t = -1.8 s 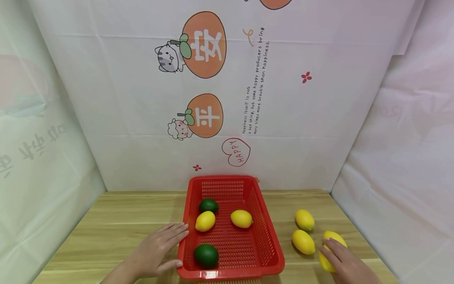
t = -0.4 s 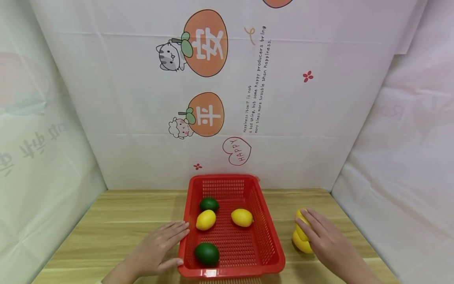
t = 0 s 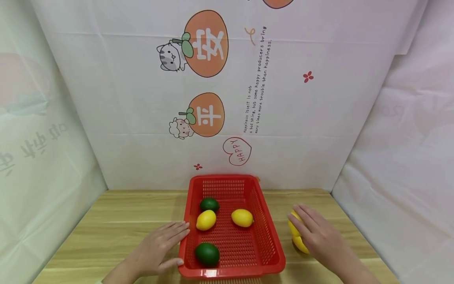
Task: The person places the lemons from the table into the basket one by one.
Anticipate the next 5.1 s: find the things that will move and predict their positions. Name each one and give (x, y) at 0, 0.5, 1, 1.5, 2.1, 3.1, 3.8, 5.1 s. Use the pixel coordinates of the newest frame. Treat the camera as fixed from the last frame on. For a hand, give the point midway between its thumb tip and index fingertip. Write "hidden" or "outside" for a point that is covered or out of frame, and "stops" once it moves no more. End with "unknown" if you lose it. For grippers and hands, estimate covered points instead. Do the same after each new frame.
yellow lemon: (297, 226) (285, 223) (272, 223) (261, 225) (250, 226) (243, 234) (244, 239) (230, 255)
right hand: (299, 224) (287, 220) (273, 222) (262, 222) (251, 227) (243, 236) (244, 242) (247, 236)

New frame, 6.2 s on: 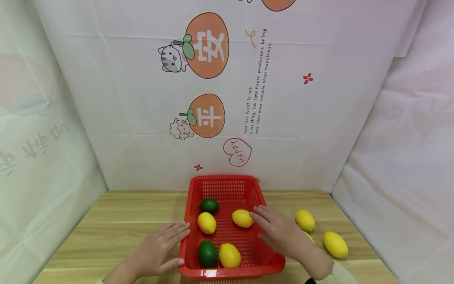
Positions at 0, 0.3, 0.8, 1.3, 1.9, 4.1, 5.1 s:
right hand: (259, 226) (264, 223) (276, 218) (289, 215) (302, 218) (301, 238) (301, 241)

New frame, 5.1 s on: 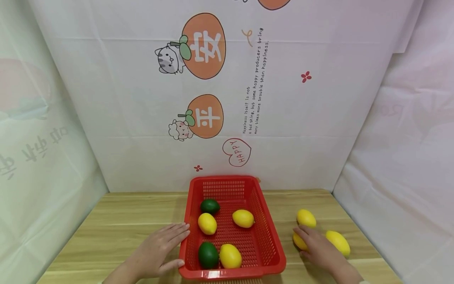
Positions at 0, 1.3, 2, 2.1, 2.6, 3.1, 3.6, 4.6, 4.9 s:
yellow lemon: (302, 240) (303, 237) (303, 229) (301, 228) (295, 225) (289, 221) (283, 219) (266, 219) (260, 218)
right hand: (302, 241) (303, 238) (303, 230) (302, 230) (297, 227) (291, 223) (284, 220) (267, 221) (260, 220)

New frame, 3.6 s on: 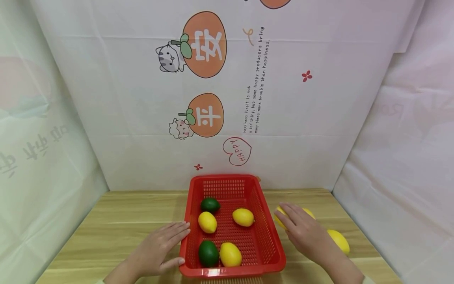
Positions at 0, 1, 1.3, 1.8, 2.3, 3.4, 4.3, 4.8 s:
yellow lemon: (284, 218) (266, 217) (261, 216) (252, 217) (245, 220) (244, 228) (247, 235) (248, 236)
right hand: (284, 219) (267, 220) (261, 219) (254, 221) (246, 224) (244, 233) stops

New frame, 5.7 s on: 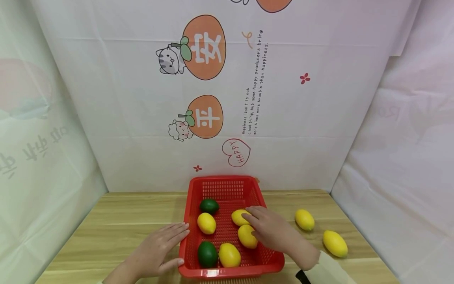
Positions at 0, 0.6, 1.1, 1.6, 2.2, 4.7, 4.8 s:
right hand: (251, 225) (258, 221) (268, 219) (281, 218) (292, 215) (333, 232) (333, 233)

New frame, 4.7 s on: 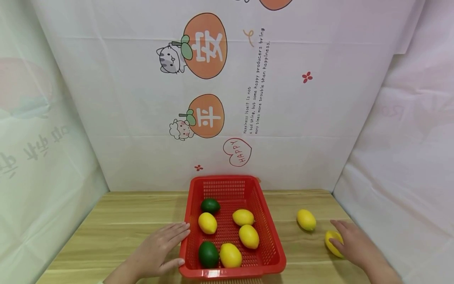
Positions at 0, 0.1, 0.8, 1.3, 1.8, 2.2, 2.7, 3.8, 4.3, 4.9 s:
yellow lemon: (336, 244) (336, 244) (334, 241) (334, 241) (333, 242) (332, 242) (332, 240) (324, 230) (319, 224) (311, 222)
right hand: (335, 233) (335, 233) (333, 237) (331, 240) (331, 240) (331, 241) (330, 241) (324, 229) (319, 226) (311, 221)

